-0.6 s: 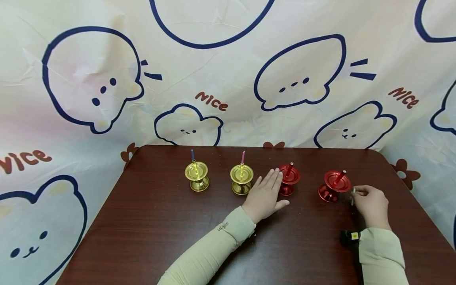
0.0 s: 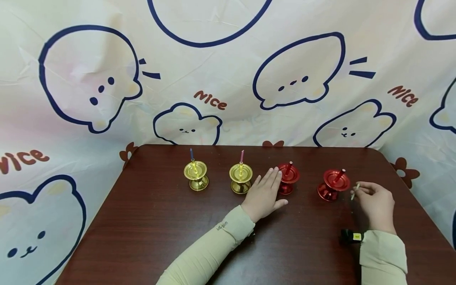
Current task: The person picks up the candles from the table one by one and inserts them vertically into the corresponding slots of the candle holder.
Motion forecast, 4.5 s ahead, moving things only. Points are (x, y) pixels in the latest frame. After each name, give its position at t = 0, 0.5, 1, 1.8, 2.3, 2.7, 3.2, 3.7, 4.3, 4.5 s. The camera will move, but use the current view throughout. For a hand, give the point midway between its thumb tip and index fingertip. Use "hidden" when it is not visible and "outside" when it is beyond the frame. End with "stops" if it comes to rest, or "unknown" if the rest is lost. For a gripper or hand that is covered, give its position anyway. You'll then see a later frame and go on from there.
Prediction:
green striped candle: (355, 192) (358, 187) (359, 184) (343, 180) (335, 178) (328, 177) (317, 173) (311, 168) (305, 161) (303, 160)
right hand: (352, 186) (354, 180) (355, 176) (340, 172) (333, 170) (324, 169) (313, 167) (308, 161) (301, 155) (299, 153)

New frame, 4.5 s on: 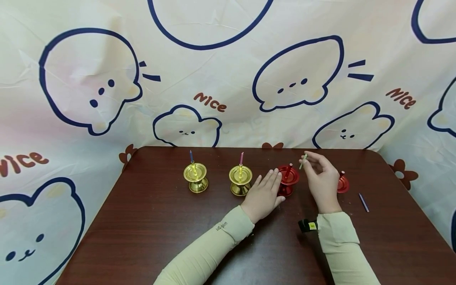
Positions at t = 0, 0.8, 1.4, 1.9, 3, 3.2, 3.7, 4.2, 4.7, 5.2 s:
green striped candle: (303, 162) (296, 158) stops
right hand: (299, 155) (293, 152) (291, 153) (288, 155) (288, 155) (288, 155) (290, 155) (292, 154) (299, 155) (327, 160)

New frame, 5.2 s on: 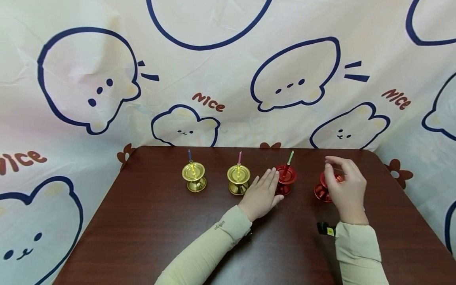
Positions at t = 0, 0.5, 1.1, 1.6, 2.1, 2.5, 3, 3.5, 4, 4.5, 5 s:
blue striped candle: (359, 200) (359, 200) (359, 200) (359, 200) (359, 200) (359, 200) (359, 196) (359, 196) (359, 195) (358, 197) (361, 190)
left hand: (276, 184) (278, 184) (300, 192) (317, 192) (324, 196) stops
right hand: (323, 160) (353, 165) (360, 171) (356, 180) (356, 191) (357, 195) (356, 195) (353, 196) (353, 195) (353, 199) (352, 189)

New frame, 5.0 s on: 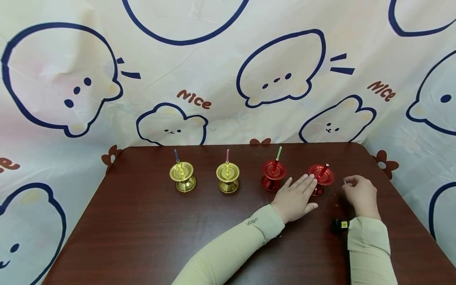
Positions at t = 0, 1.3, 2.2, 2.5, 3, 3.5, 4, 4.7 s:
blue striped candle: (347, 184) (344, 170) (345, 162) (341, 161) (338, 161) (336, 161) stops
right hand: (340, 183) (340, 164) (344, 156) (341, 155) (338, 155) (334, 155) (335, 155) (333, 152)

